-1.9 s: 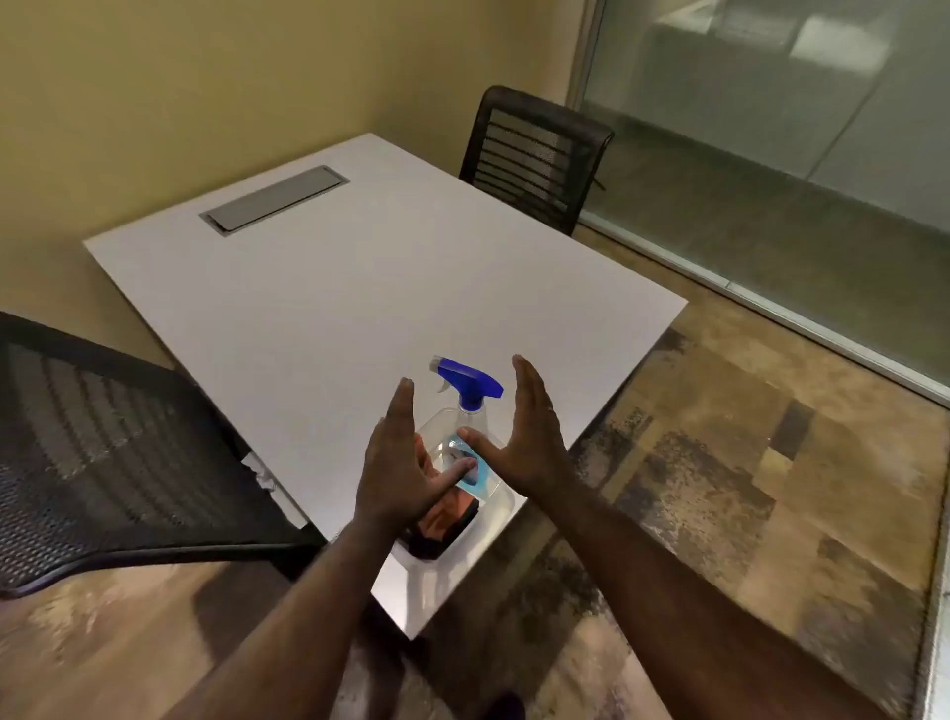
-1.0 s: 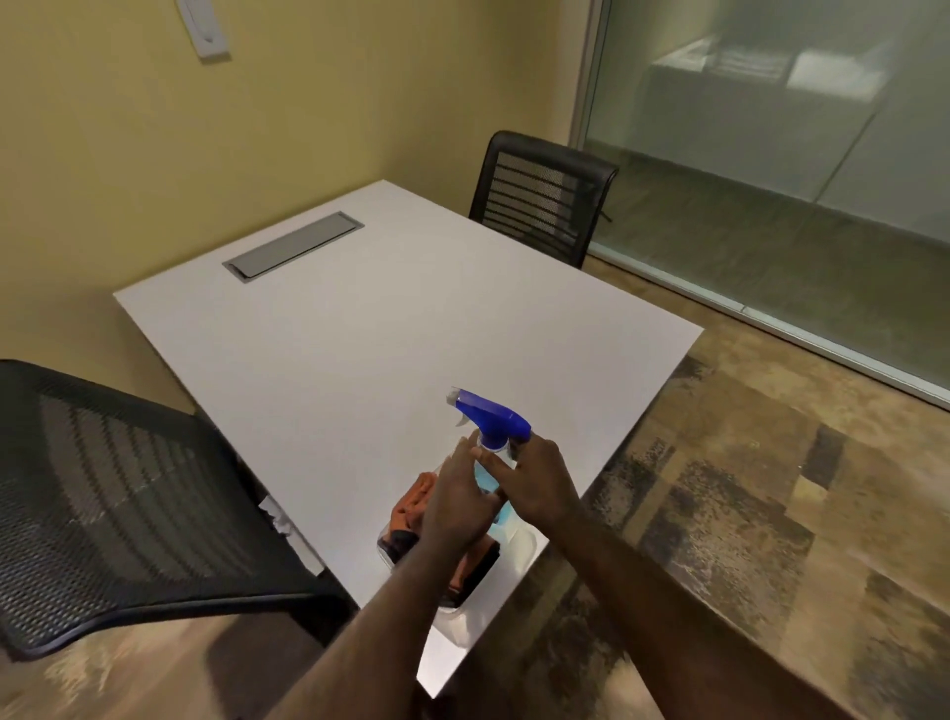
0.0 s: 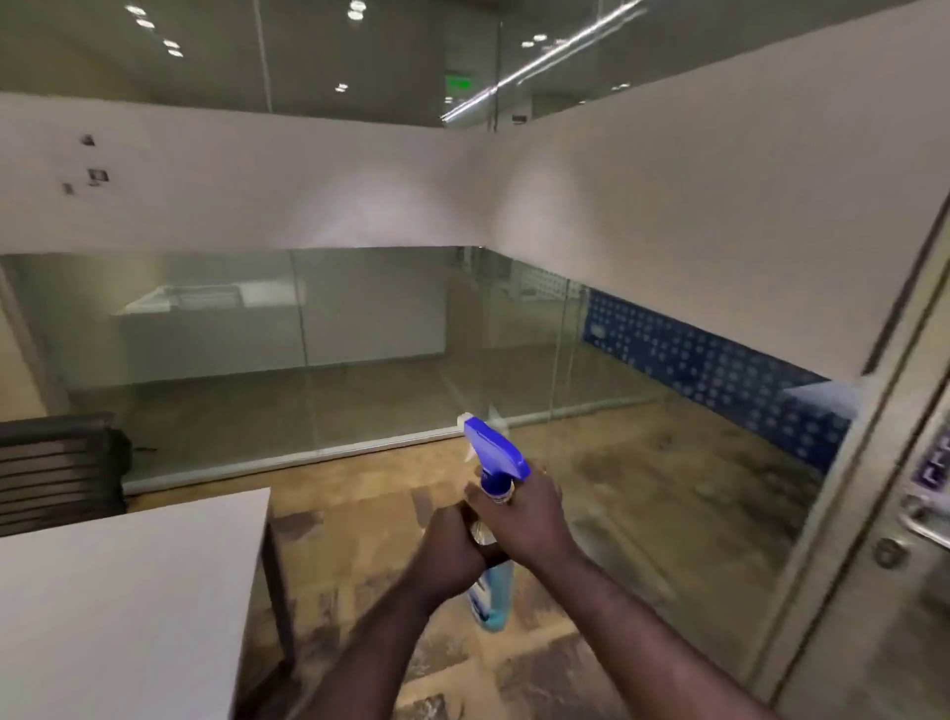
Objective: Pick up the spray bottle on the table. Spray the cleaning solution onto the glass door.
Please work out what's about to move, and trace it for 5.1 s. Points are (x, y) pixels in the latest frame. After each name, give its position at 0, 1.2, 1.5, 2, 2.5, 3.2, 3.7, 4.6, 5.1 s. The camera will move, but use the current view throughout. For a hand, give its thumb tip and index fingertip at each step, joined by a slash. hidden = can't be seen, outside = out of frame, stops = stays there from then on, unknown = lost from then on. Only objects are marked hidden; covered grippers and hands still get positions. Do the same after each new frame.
spray bottle with blue trigger head: (491, 531) outside outside outside outside outside hidden hidden hidden
left hand: (522, 552)/(522, 519) outside outside outside outside outside unknown
right hand: (474, 484)/(491, 475) outside outside outside outside outside unknown

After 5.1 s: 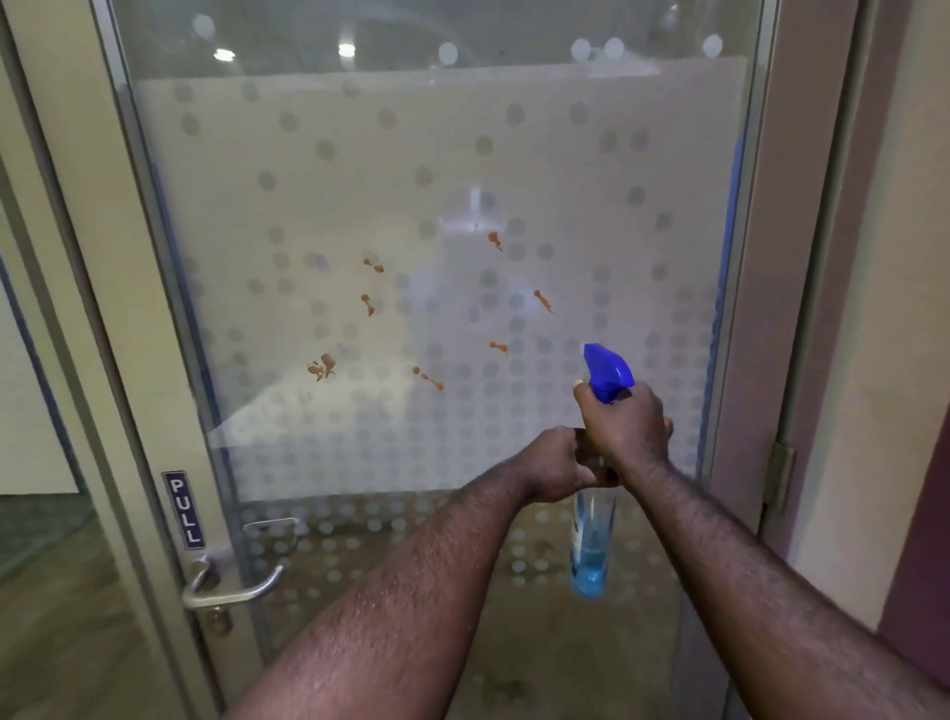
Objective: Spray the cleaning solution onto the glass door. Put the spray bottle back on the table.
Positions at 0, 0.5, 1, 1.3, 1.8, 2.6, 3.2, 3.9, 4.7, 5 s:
spray bottle with blue trigger head: (598, 481) (504, 524) (396, 549) (366, 520) (414, 451) (349, 457) (204, 514) outside hidden hidden
left hand: (611, 484)/(611, 471) (524, 529)/(513, 517) (430, 544)/(427, 528) (399, 508)/(394, 498) (438, 443)/(437, 434) (376, 450)/(370, 441) (245, 510)/(241, 493) outside unknown
right hand: (585, 379)/(599, 403) (495, 426)/(506, 455) (387, 452)/(397, 478) (358, 416)/(367, 439) (405, 346)/(414, 371) (340, 358)/(349, 379) (181, 410)/(207, 427) outside unknown

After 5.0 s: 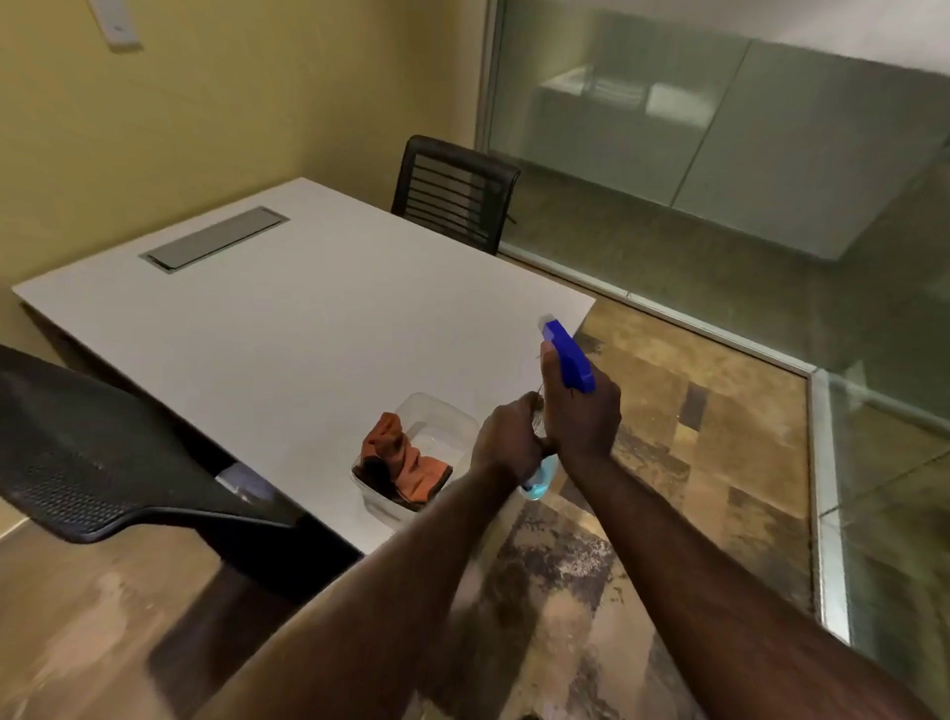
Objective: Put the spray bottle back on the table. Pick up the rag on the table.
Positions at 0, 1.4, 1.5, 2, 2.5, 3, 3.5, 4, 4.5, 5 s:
spray bottle with blue trigger head: (551, 419) (480, 365) (478, 365) stops
orange rag with black trim: (401, 463) (401, 463) (401, 463) (401, 463) (401, 463) (408, 484) (398, 475) (416, 443) (413, 405) (589, 400)
left hand: (557, 430)/(546, 406) (492, 372)/(471, 358) (489, 372)/(468, 358) (497, 371)/(473, 357) (406, 429)/(419, 420) (398, 450)/(398, 443) (383, 444)/(385, 445) (401, 416)/(405, 413) (379, 420)/(389, 378) (533, 385)/(547, 366)
right hand: (547, 348)/(549, 375) (468, 340)/(478, 331) (466, 342)/(476, 332) (467, 356)/(481, 340) (440, 440)/(443, 418) (432, 479)/(432, 472) (411, 471)/(418, 467) (418, 442)/(430, 441) (436, 413)/(446, 404) (644, 420)/(648, 394)

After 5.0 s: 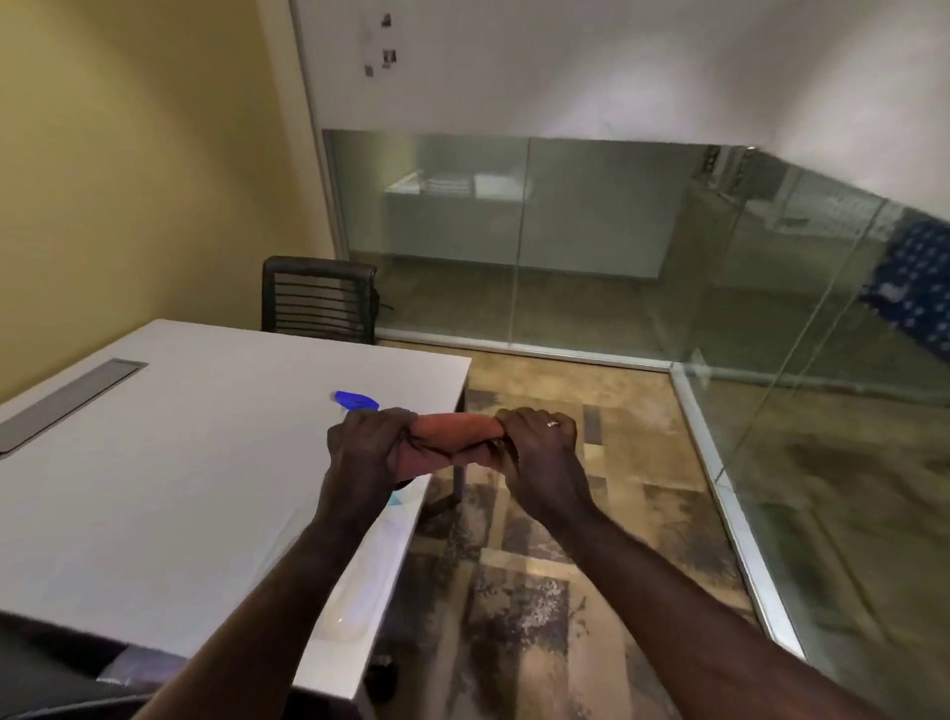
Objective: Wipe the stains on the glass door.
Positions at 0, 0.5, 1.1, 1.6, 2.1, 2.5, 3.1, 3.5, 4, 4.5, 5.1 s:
orange rag with black trim: (450, 441) outside hidden hidden hidden hidden hidden hidden hidden hidden hidden
left hand: (403, 443)/(412, 424) (878, 450)/(908, 433) unknown
right hand: (498, 443)/(496, 421) outside unknown

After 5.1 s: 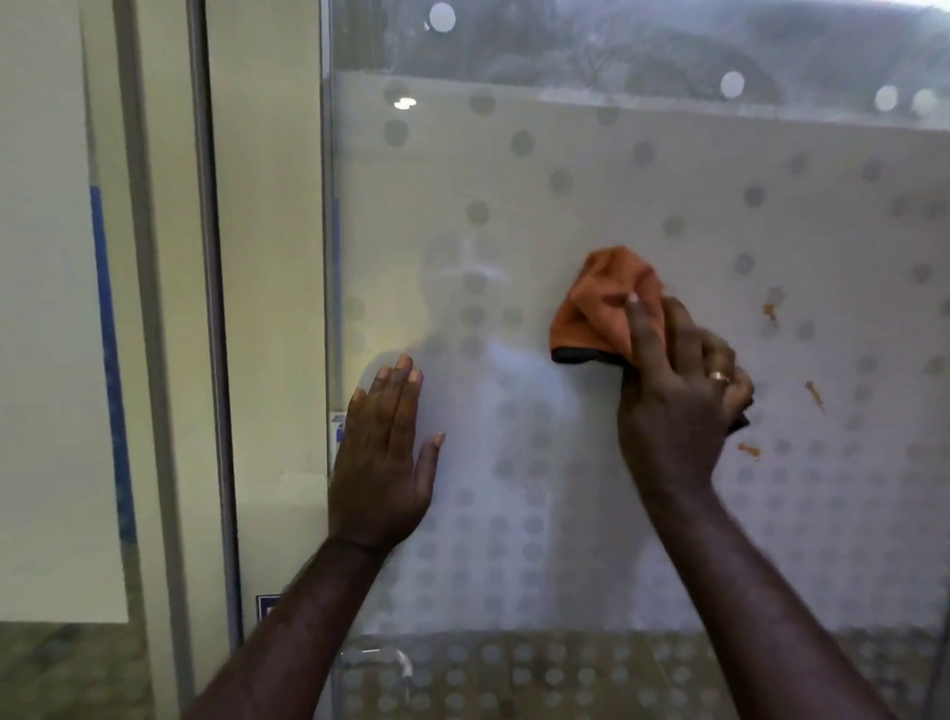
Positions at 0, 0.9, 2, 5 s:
orange rag with black trim: (626, 319) (648, 346) (729, 262) hidden
right hand: (637, 380)/(636, 309) (660, 403)/(668, 326) (744, 308)/(774, 217) unknown

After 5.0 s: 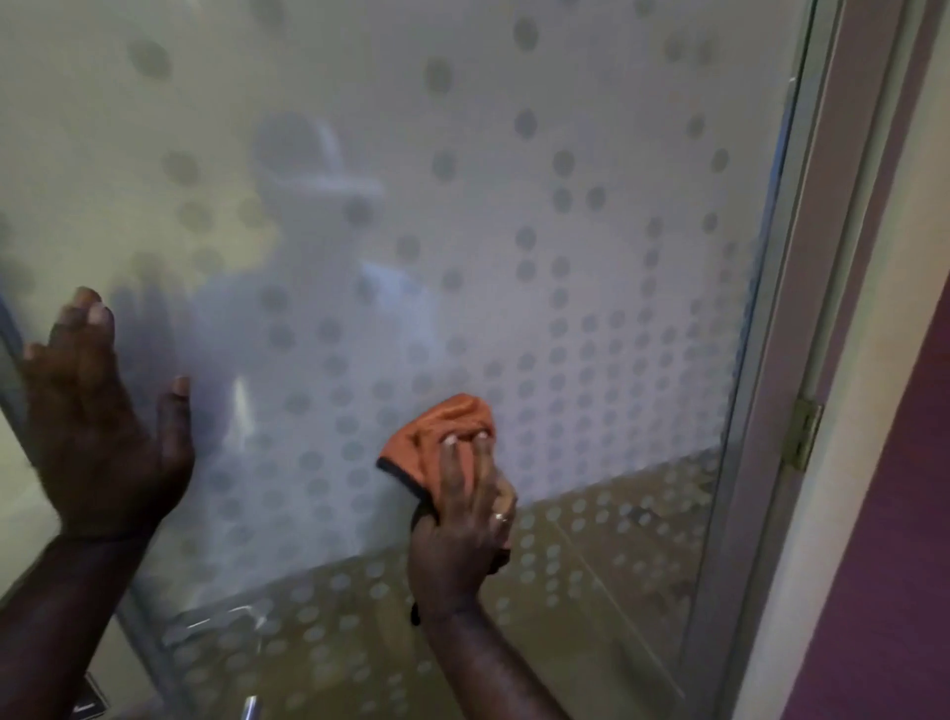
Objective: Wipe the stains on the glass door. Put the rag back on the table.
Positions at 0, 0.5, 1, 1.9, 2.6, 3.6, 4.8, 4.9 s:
orange rag with black trim: hidden (328, 513) (665, 397) (476, 288) (288, 516) outside hidden hidden

